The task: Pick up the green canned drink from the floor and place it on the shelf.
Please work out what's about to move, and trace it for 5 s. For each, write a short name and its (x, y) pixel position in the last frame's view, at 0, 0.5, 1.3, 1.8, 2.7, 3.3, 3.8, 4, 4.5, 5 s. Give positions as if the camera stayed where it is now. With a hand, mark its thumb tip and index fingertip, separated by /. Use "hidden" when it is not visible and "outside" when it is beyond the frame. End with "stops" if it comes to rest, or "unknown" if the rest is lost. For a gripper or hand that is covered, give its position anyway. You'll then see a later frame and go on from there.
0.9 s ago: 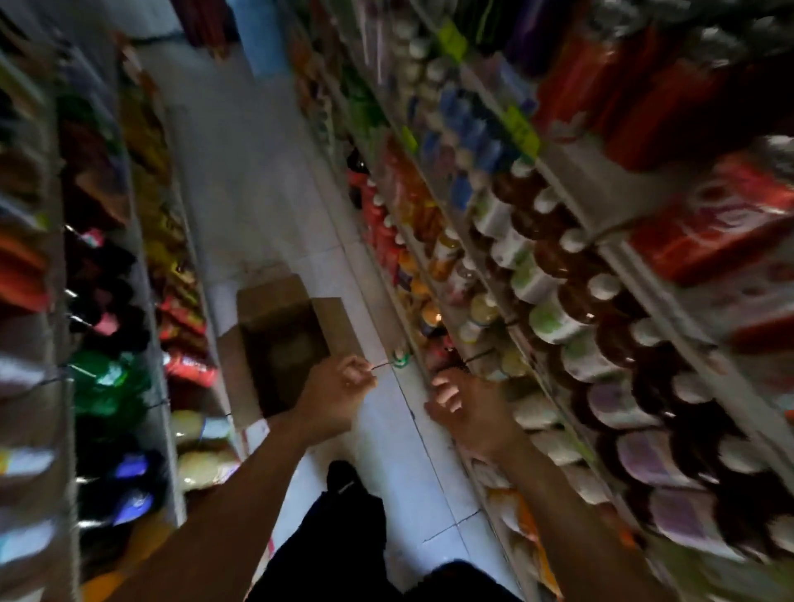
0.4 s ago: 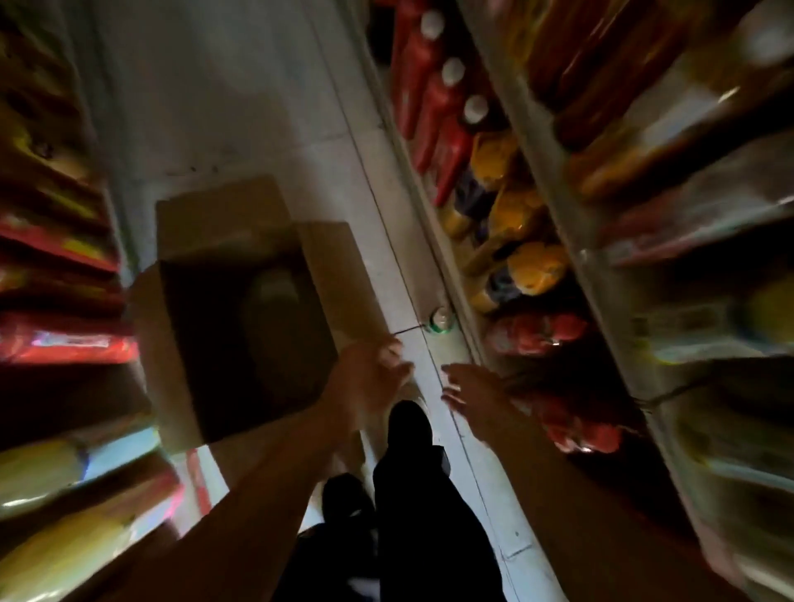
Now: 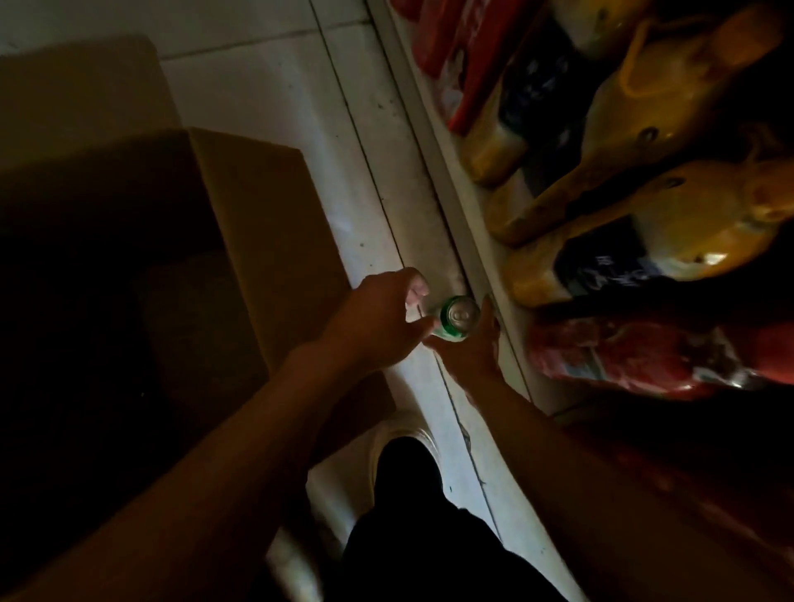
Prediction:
right hand: (418, 337)/(486, 297) (434, 320)/(461, 286) unknown

